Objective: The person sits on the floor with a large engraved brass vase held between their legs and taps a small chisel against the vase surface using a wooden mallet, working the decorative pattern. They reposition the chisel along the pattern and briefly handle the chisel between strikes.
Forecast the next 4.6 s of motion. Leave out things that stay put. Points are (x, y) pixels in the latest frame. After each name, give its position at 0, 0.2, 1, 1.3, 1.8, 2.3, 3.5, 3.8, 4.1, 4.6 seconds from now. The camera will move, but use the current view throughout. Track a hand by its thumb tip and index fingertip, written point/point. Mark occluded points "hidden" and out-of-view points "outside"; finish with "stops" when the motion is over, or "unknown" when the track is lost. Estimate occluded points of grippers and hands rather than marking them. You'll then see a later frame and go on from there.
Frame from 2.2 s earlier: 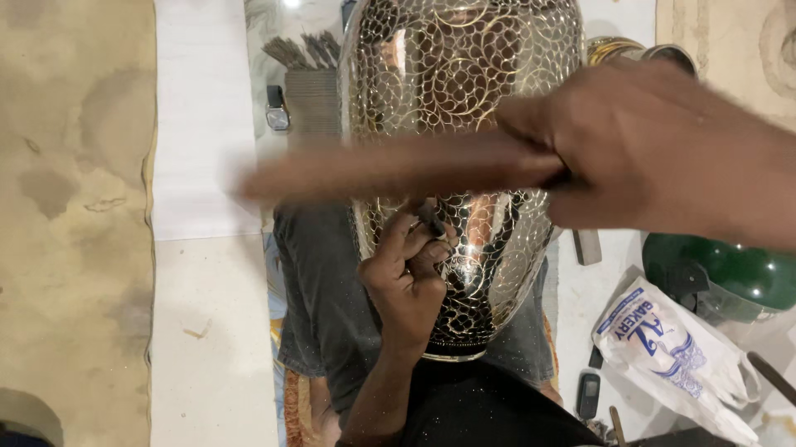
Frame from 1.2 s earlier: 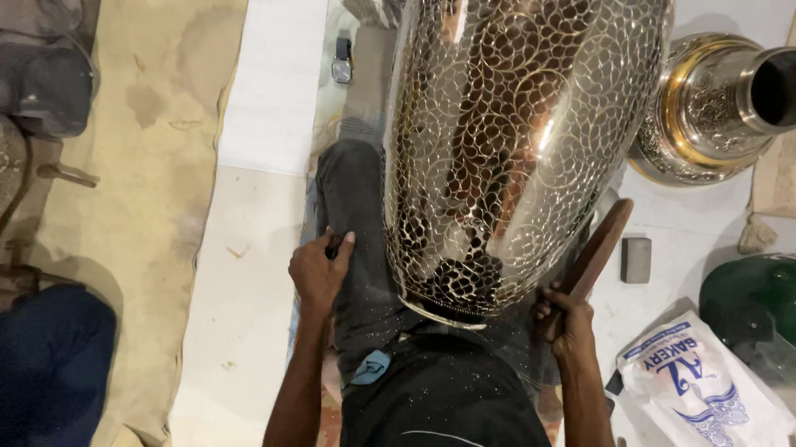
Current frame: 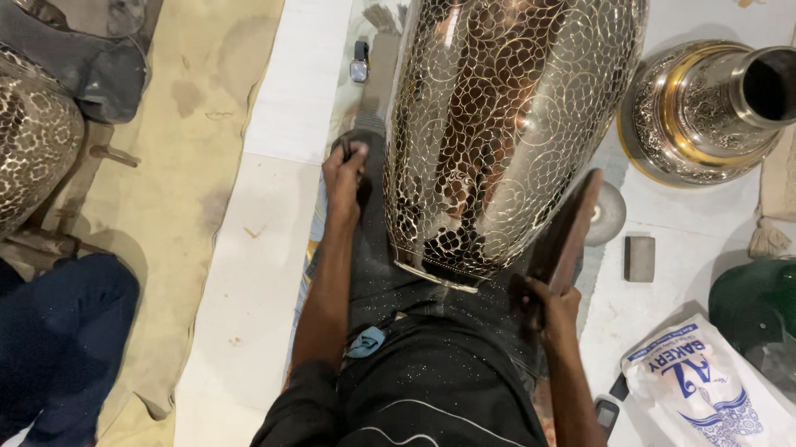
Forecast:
wooden mallet stick: (568, 246) (599, 265) (625, 317) (652, 318) (642, 323) hidden (562, 174) (498, 160) (472, 159) (442, 136)
small dark metal chisel: (346, 151) (337, 183) (356, 219) (377, 221) (298, 225) (251, 262) (436, 195) (444, 197) (443, 196) (443, 189)
left hand: (364, 146)/(366, 145) (352, 198)/(346, 171) (370, 214)/(368, 230) (388, 214)/(391, 238) (307, 220)/(313, 223) (263, 267)/(255, 255) (440, 214)/(432, 180) (438, 204)/(444, 183) (440, 203)/(439, 174) (435, 206)/(440, 173)
right hand: (529, 280)/(532, 280) (530, 295)/(541, 295) (603, 354)/(626, 338) (637, 350)/(663, 346) (585, 339)/(585, 321) (580, 317)/(616, 313) (532, 251)/(545, 240) (542, 223)/(554, 194) (554, 206)/(557, 187) (539, 188)/(539, 177)

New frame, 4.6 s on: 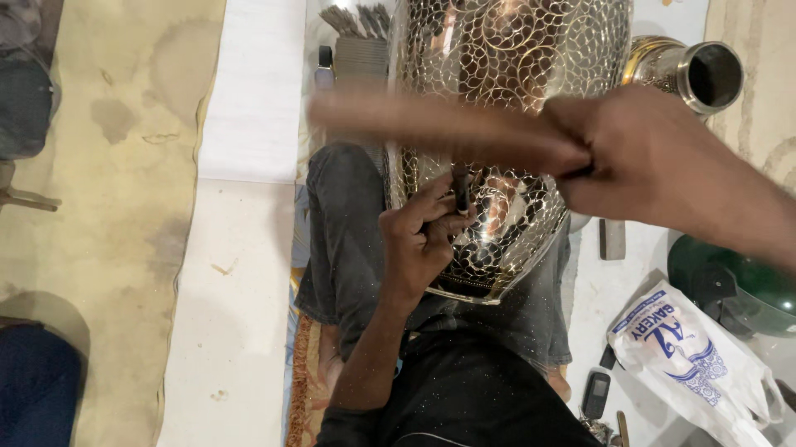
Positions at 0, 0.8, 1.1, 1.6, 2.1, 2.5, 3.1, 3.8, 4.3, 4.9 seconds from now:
wooden mallet stick: (454, 130) (449, 147) (470, 71) (532, 73) (536, 73) (484, 141) (480, 131) (598, 243) (589, 256) (589, 270)
small dark metal chisel: (461, 190) (462, 194) (465, 190) (468, 188) (472, 185) (460, 188) (413, 186) (325, 203) hidden hidden
left hand: (451, 210)/(459, 172) (454, 204)/(464, 174) (454, 208)/(460, 173) (449, 210)/(460, 174) (451, 206)/(459, 172) (451, 206)/(448, 171) (428, 198)/(419, 173) (343, 216)/(328, 208) (415, 124)/(418, 140) (447, 153)/(445, 169)
right hand: (577, 180)/(576, 168) (569, 174)/(570, 160) (560, 165)/(569, 162) (562, 170)/(566, 167) (578, 164)/(586, 146) (593, 165)/(588, 155) (588, 179)/(587, 148) (595, 277)/(610, 258) (608, 298)/(627, 287) (625, 407)/(633, 398)

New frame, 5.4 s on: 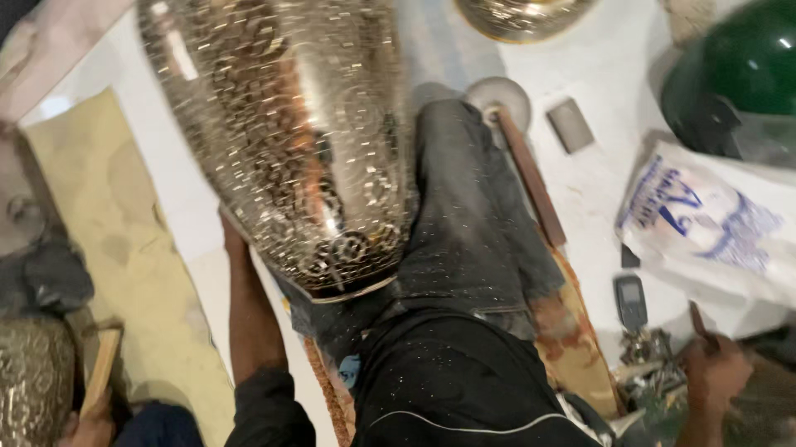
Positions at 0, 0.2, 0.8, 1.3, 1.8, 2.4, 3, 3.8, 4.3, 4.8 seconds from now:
small dark metal chisel: hidden hidden (199, 185) (195, 178) (181, 181) (172, 185) (166, 189) (144, 199) (163, 189) (166, 204)
flat brass strip: (700, 325) (665, 272) (441, 150) (410, 187) (390, 235) (314, 217) (205, 146) (205, 232) (205, 297) (399, 192)
left hand: (221, 181)/(246, 190) (214, 175)/(225, 182) (210, 173)/(202, 187) (207, 169)/(201, 182) (194, 174)/(188, 184) (182, 184)/(175, 189) (173, 185)/(171, 191) (148, 190)/(145, 197) (171, 186)/(169, 190) (171, 196)/(159, 193)
right hand: (696, 334)/(702, 330) (655, 295)/(661, 285) (419, 166)/(413, 171) (382, 165)/(374, 176) (369, 202)/(336, 206) (274, 201)/(249, 202) (240, 240)/(217, 255) (186, 267)/(184, 261) (158, 252)/(140, 251) (385, 184)/(391, 195)

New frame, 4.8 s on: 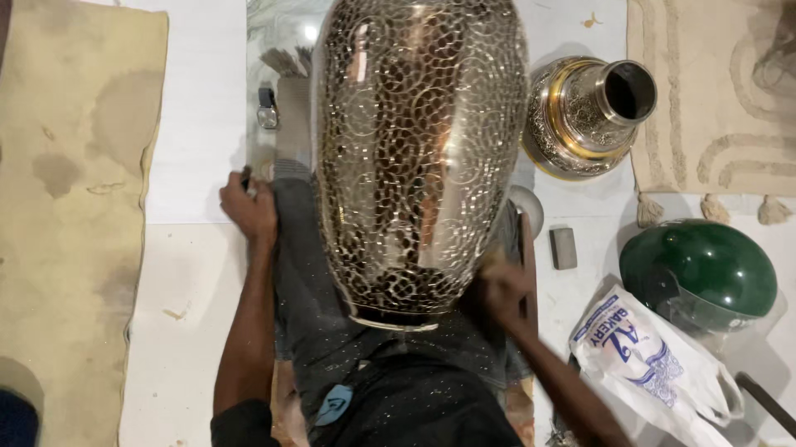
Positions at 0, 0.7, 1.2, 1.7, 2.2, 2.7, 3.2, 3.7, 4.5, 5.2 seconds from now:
wooden mallet stick: (530, 267) (530, 267) (530, 267) (530, 267) (531, 279) (552, 279) (482, 292) (464, 301) (426, 367) (397, 376)
small dark metal chisel: (246, 178) (280, 247) (291, 248) (387, 314) (464, 336) (472, 340) (481, 348) (478, 346) (450, 337) hidden
flat brass strip: (491, 263) (485, 300) (481, 327) (555, 290) (613, 342) stops
left hand: (257, 173)/(245, 164) (301, 241)/(295, 242) (312, 256)/(292, 240) (407, 322)/(385, 292) (466, 332)/(471, 316) (470, 336)/(472, 325) (475, 347)/(483, 327) (474, 345)/(483, 332) (463, 358)/(437, 337) (469, 355)/(437, 332)
right hand: (491, 253)/(487, 264) (494, 279)/(491, 286) (471, 306)/(461, 307) (549, 295)/(545, 289) (531, 324)/(550, 312) (550, 344)/(553, 325) (553, 361)/(558, 338) (562, 372)/(569, 336) (562, 374)/(585, 362) (575, 397)/(585, 367)

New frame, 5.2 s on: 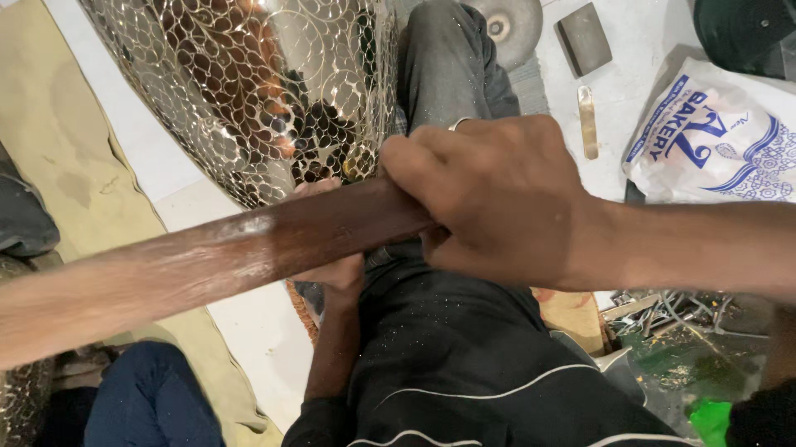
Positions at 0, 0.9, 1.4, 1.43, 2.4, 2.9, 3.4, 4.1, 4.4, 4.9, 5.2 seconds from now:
wooden mallet stick: (218, 263) (213, 257) (216, 268) (234, 256) (245, 228) (277, 200) (219, 218) (171, 201) (209, 191) (219, 189) (195, 189)
left hand: (345, 211)/(286, 197) (340, 223)/(306, 206) (332, 222)/(298, 197) (339, 223)/(302, 194) (339, 215)/(320, 193) (332, 220)/(311, 198) (323, 221)/(316, 207) (314, 211)/(314, 197) (315, 211)/(312, 194) (321, 212)/(322, 210) (320, 217)/(313, 190)
right hand: (435, 223)/(417, 175) (418, 216)/(404, 182) (409, 219)/(398, 181) (407, 203)/(400, 171) (424, 205)/(410, 162) (420, 195)/(417, 148) (420, 195)/(406, 157) (401, 189)/(390, 150) (417, 184)/(413, 147) (428, 168)/(428, 135) (435, 161)/(428, 130)

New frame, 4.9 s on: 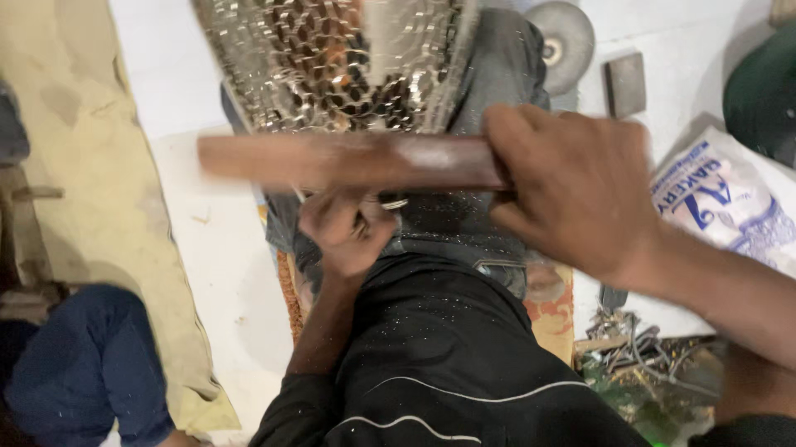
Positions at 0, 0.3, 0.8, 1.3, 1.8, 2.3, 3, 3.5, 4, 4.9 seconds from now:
wooden mallet stick: (361, 163) (363, 148) (347, 146) (424, 110) (319, 125) (327, 154) (343, 168) (341, 173) (336, 174) (477, 110)
left hand: (369, 198)/(371, 196) (369, 204)/(375, 176) (365, 202)/(370, 166) (366, 205)/(361, 155) (360, 207)/(360, 158) (366, 203)/(369, 174) (366, 201)/(368, 179) (363, 204)/(362, 200) (366, 202)/(363, 212) (415, 217)/(436, 182)
right hand: (502, 183)/(520, 152) (512, 177)/(523, 148) (494, 192)/(498, 149) (481, 186)/(462, 152) (488, 183)/(494, 149) (495, 189)/(496, 156) (496, 178)/(508, 156) (489, 187)/(498, 156) (492, 181)/(501, 160) (442, 220)/(448, 202)

